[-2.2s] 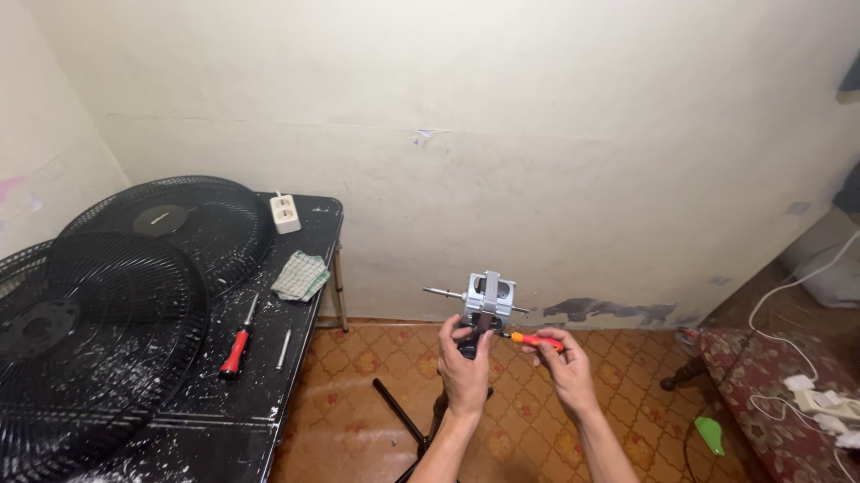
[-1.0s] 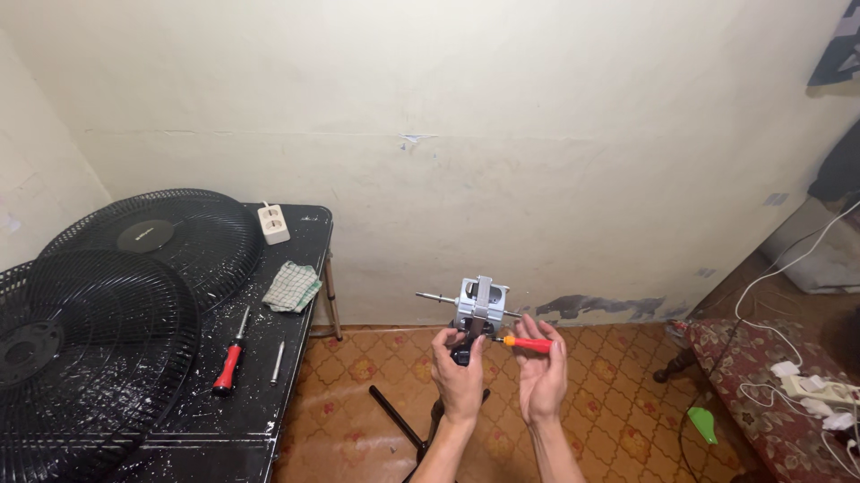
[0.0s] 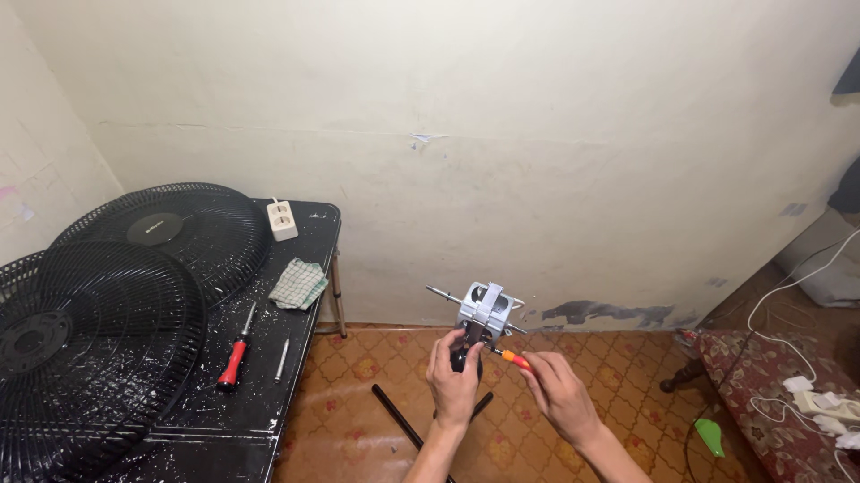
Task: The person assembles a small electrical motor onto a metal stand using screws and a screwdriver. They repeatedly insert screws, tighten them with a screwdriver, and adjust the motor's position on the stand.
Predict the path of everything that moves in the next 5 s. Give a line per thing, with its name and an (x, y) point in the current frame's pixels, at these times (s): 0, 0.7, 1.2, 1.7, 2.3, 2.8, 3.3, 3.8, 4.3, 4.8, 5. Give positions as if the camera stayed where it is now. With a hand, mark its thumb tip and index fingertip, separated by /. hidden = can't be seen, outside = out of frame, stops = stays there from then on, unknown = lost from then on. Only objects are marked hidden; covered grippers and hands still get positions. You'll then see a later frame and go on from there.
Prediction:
orange and red screwdriver: (517, 361) (515, 362) (513, 362) (513, 362) (506, 363) (507, 360) (506, 374) stops
left hand: (479, 345)/(461, 330) (476, 344)/(456, 331) (476, 345)/(454, 332) (475, 344)/(454, 332) (471, 342)/(449, 329) (453, 333)/(444, 327) (450, 335)/(440, 327) (451, 335)/(444, 331) (450, 337)/(447, 333) (455, 346)/(458, 336) (452, 343)/(455, 335)
right hand: (527, 374)/(530, 356) (518, 370)/(520, 352) (522, 364)/(518, 354) (520, 367)/(518, 355) (511, 370)/(510, 356) (515, 374)/(518, 356) (510, 388)/(509, 369) (514, 383)/(519, 366) (515, 383)/(522, 362) (510, 389)/(513, 367) (508, 387)/(513, 366)

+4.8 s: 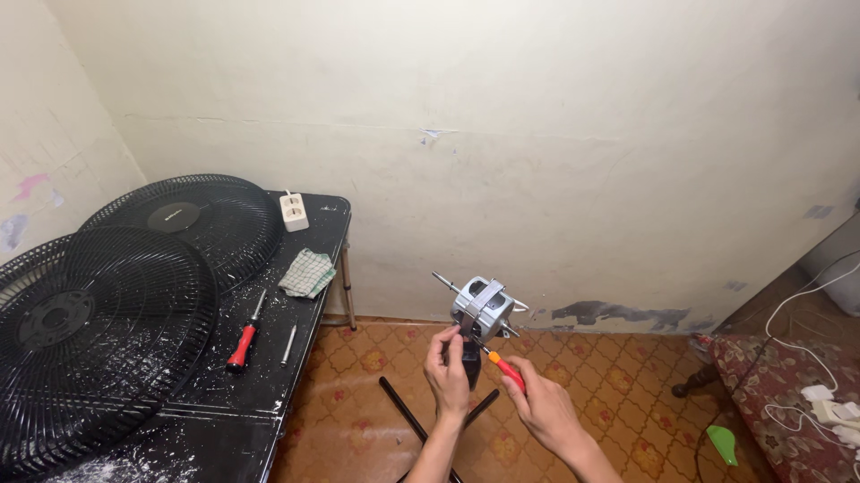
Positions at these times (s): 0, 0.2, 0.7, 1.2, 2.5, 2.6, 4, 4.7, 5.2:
orange and red screwdriver: (504, 366) (501, 360) (499, 354) (499, 360) (485, 348) (484, 348) hidden (482, 392) (344, 401)
left hand: (454, 337)/(458, 328) (451, 335)/(455, 327) (460, 326)/(461, 330) (462, 328)/(465, 337) (454, 330)/(454, 319) (453, 329)/(455, 320) (459, 335)/(459, 328) (456, 373)/(451, 357) (346, 411)/(336, 397)
right hand: (506, 381)/(511, 360) (504, 378)/(509, 358) (503, 370)/(508, 352) (508, 362)/(493, 373) (489, 366)/(485, 344) (488, 367)/(484, 346) (487, 365)/(487, 349) (482, 384)/(489, 373) (402, 402)/(406, 383)

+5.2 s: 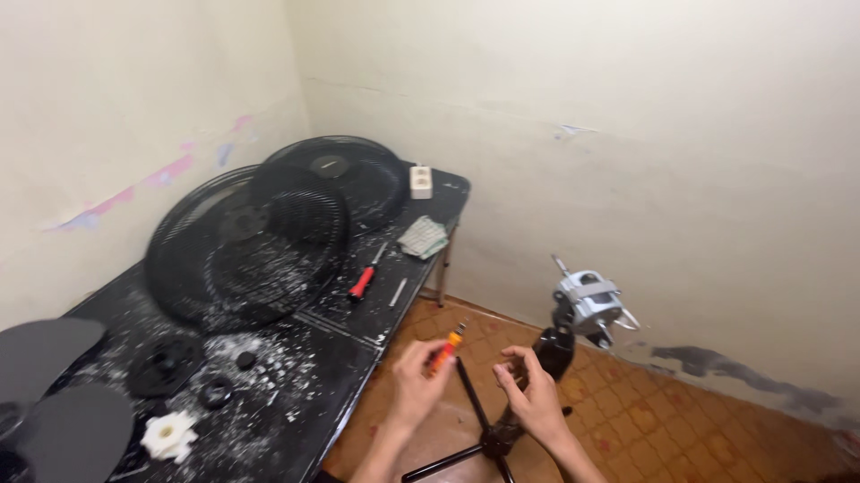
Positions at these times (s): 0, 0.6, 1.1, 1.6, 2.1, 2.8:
orange and red screwdriver: (446, 352) (363, 327) stops
left hand: (450, 358)/(443, 343) (365, 330)/(359, 325) (371, 331)/(361, 320) (326, 355)/(318, 348) (272, 420)/(253, 407) (289, 402)/(290, 394)
right hand: (498, 368)/(505, 354) (459, 396)/(463, 386) (464, 403)/(464, 399) (399, 374)/(396, 366) (378, 336)/(368, 320) (361, 387)/(356, 379)

